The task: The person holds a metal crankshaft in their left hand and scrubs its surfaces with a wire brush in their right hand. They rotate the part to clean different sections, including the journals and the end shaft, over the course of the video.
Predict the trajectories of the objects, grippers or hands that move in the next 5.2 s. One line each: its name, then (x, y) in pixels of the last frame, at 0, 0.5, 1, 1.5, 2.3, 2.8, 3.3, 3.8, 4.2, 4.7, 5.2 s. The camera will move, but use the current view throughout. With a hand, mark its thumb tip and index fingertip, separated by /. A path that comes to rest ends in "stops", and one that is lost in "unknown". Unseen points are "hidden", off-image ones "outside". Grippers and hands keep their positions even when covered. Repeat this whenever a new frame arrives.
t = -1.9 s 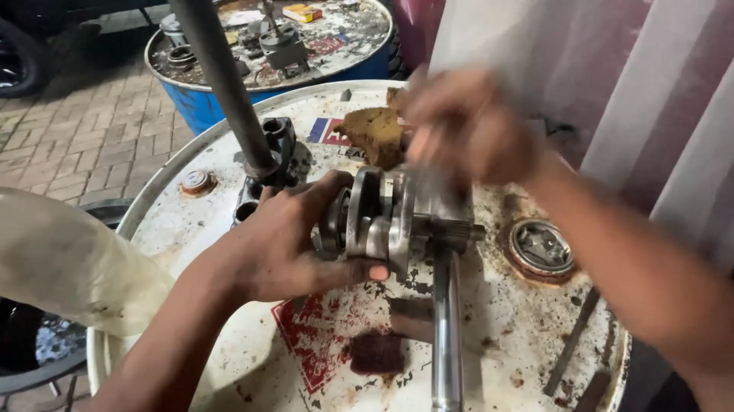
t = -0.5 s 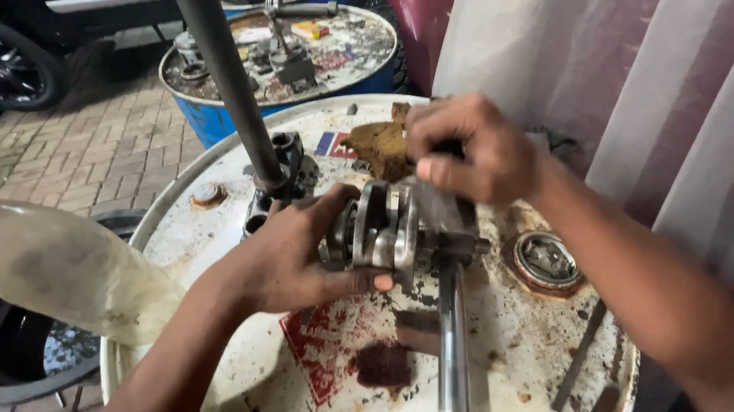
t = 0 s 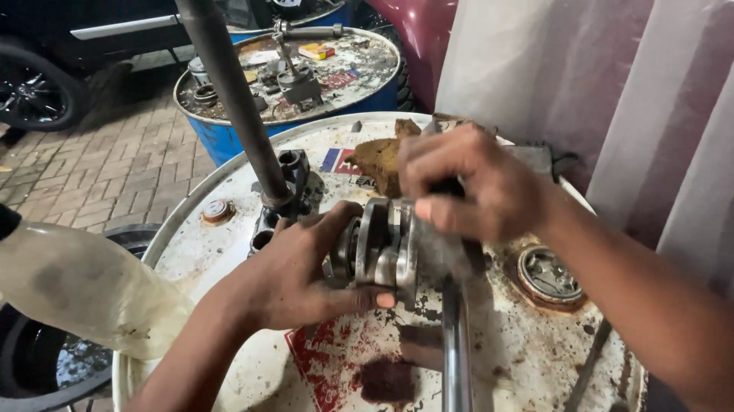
steel crankshaft: (388, 248) (393, 245) (389, 241) (391, 244) (387, 242) (387, 242) (389, 242) (390, 238) stops
wire brush: (453, 204) (453, 172) (451, 173) (457, 200) (448, 182) (447, 194) (445, 188) (448, 184) (450, 200) stops
left hand: (388, 299)/(367, 247) (385, 293)/(367, 209) (389, 293)/(366, 221) (390, 293)/(366, 228) (262, 169)/(292, 183) (319, 199)/(321, 225) (378, 268)/(360, 185) (381, 261)/(365, 183) (381, 251)/(359, 181) stops
right hand: (425, 210)/(440, 214) (421, 165)/(448, 171) (424, 161)/(453, 172) (417, 192)/(455, 198) (418, 175)/(451, 191) (414, 186)/(445, 200) (414, 179)/(439, 194) (412, 181)/(436, 197) (409, 188)/(446, 206) (414, 175)/(457, 190) (412, 168)/(446, 187)

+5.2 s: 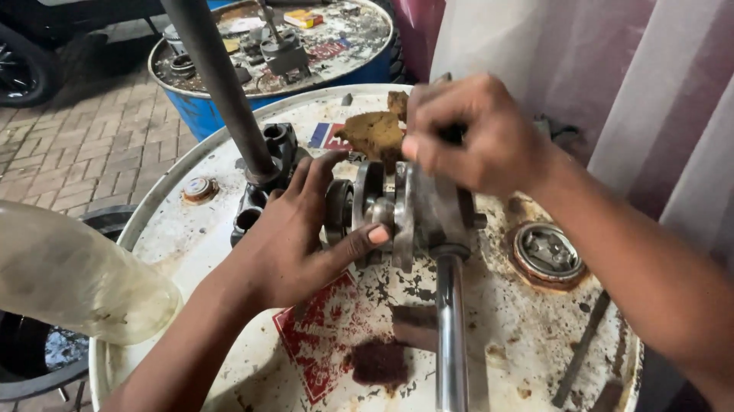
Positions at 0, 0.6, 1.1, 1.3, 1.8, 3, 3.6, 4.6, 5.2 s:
steel crankshaft: (387, 213) (383, 216) (373, 222) (387, 223) (382, 232) (377, 236) (382, 242) (382, 243) (374, 247)
wire brush: (447, 174) (448, 189) (444, 198) (452, 152) (447, 184) (439, 194) (440, 165) (443, 185) (443, 193)
left hand: (377, 231)/(353, 153) (385, 244)/(355, 155) (372, 263)/(352, 157) (380, 267)/(351, 157) (380, 284)/(348, 152) (370, 295)/(347, 152) (372, 300)/(344, 154) (368, 308)/(359, 175) (362, 313)/(356, 176)
right hand: (409, 142)/(445, 164) (402, 166)/(447, 186) (400, 205)/(433, 225) (413, 143)/(436, 168) (407, 177)/(436, 194) (394, 180)/(437, 197) (403, 154)/(433, 177) (405, 177)/(439, 199) (408, 181)/(437, 200)

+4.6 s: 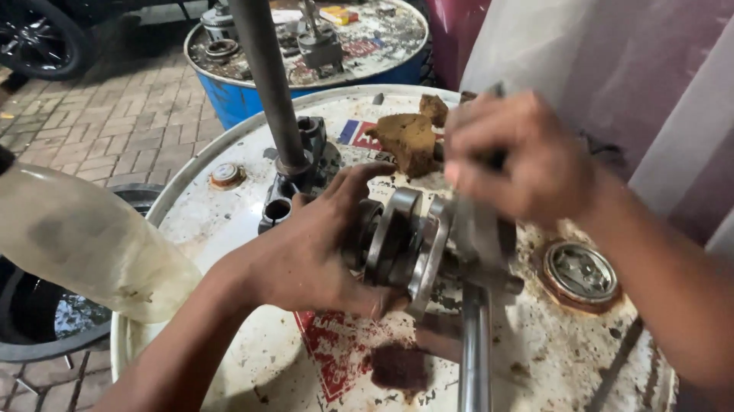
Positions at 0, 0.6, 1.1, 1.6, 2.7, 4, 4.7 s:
steel crankshaft: (413, 248) (405, 251) (400, 245) (411, 244) (401, 229) (381, 224) (389, 219)
wire brush: (487, 195) (486, 203) (483, 206) (499, 182) (471, 191) (445, 218) (447, 172)
left hand: (399, 314)/(395, 177) (393, 318)/(394, 178) (398, 302)/(397, 175) (404, 301)/(398, 179) (396, 270)/(399, 183) (401, 283)/(391, 173) (394, 253)/(351, 158)
right hand: (450, 184)/(480, 208) (453, 188)/(478, 209) (450, 275)/(462, 270) (466, 201)/(479, 205) (441, 180)/(464, 199) (418, 175)/(443, 200) (413, 134)/(431, 170)

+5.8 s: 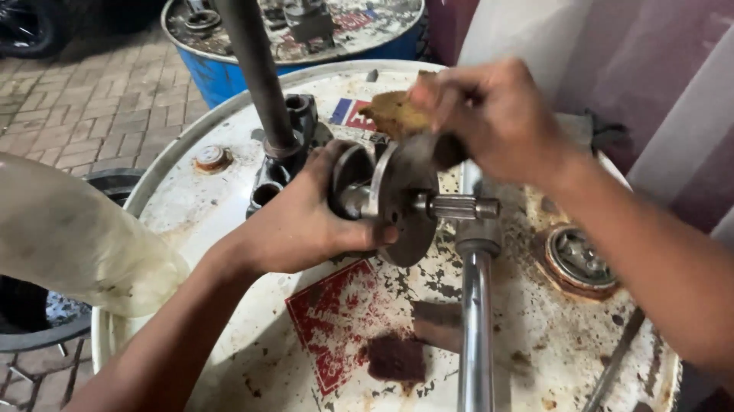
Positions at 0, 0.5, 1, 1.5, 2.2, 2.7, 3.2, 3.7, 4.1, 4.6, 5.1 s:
steel crankshaft: (388, 199) (382, 197) (386, 200) (387, 191) (383, 187) (388, 184) (378, 194) (380, 183) (379, 188) (382, 187) (387, 190)
wire brush: (442, 140) (449, 141) (462, 151) (457, 146) (459, 158) (466, 124) (439, 178) (436, 160) (436, 157) (435, 164) (462, 122)
left hand: (399, 237)/(368, 148) (396, 240)/(363, 147) (398, 234)/(373, 149) (415, 233)/(367, 141) (389, 224)/(367, 137) (393, 229)/(380, 135) (384, 263)/(371, 145) (398, 251)/(373, 136) (389, 258)/(368, 137) (407, 259)/(376, 141) (416, 265)/(380, 150)
right hand: (419, 109)/(439, 144) (413, 123)/(436, 148) (425, 129)/(449, 148) (424, 125)/(438, 152) (486, 166)/(441, 129) (499, 73)/(480, 138) (419, 141)/(456, 153) (424, 113)/(457, 128) (421, 130)/(455, 141) (423, 123)/(459, 141) (431, 109)/(459, 122)

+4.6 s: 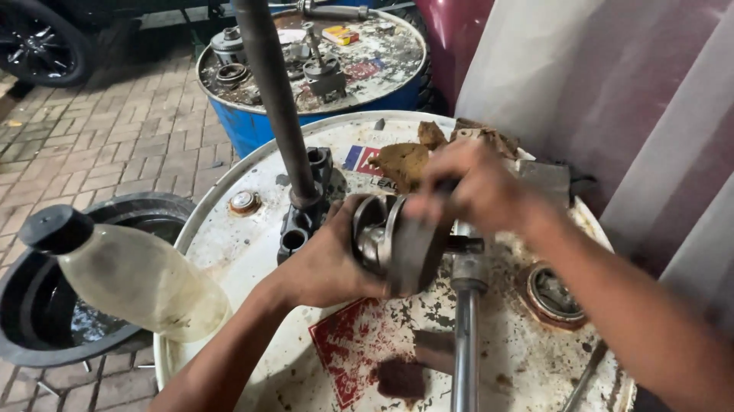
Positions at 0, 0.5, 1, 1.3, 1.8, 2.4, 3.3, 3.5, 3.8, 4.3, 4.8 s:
wire brush: (430, 223) (452, 184) (442, 203) (437, 209) (426, 224) (455, 186) (454, 199) (452, 201) (448, 204) (457, 197) (448, 204)
left hand: (408, 300)/(385, 200) (415, 305)/(388, 207) (413, 306)/(384, 208) (417, 310)/(388, 213) (413, 299)/(387, 205) (405, 291)/(376, 185) (400, 282)/(379, 184) (400, 282)/(379, 185) (400, 283)/(378, 184) (403, 285)/(381, 188) (402, 286)/(381, 191)
right hand: (419, 197)/(450, 202) (428, 175)/(451, 183) (422, 190)/(449, 198) (417, 186)/(446, 194) (412, 191)/(431, 201) (438, 157)/(458, 177) (438, 170)/(474, 190) (439, 170)/(477, 190) (439, 171)/(469, 192) (441, 168)/(487, 182) (437, 173)/(473, 193)

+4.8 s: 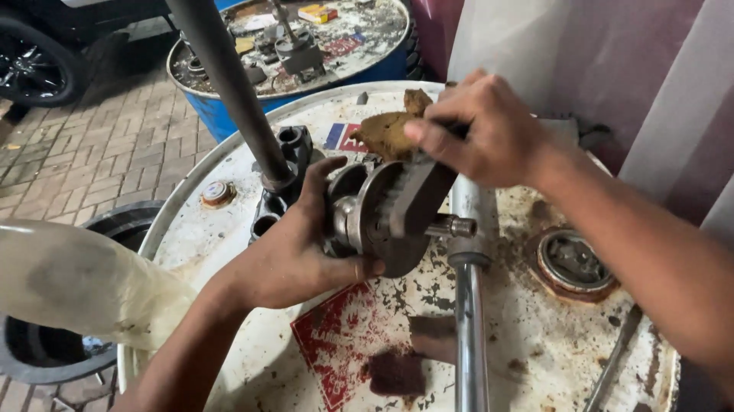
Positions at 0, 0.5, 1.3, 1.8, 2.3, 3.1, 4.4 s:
wire brush: (434, 169) (439, 162) (431, 171) (435, 168) (424, 201) (419, 200) (415, 191)
right hand: (415, 131)/(462, 154) (419, 121)/(467, 147) (419, 136)/(455, 159) (419, 134)/(458, 155) (413, 148)/(450, 169) (408, 137)/(443, 158) (404, 135)/(442, 157)

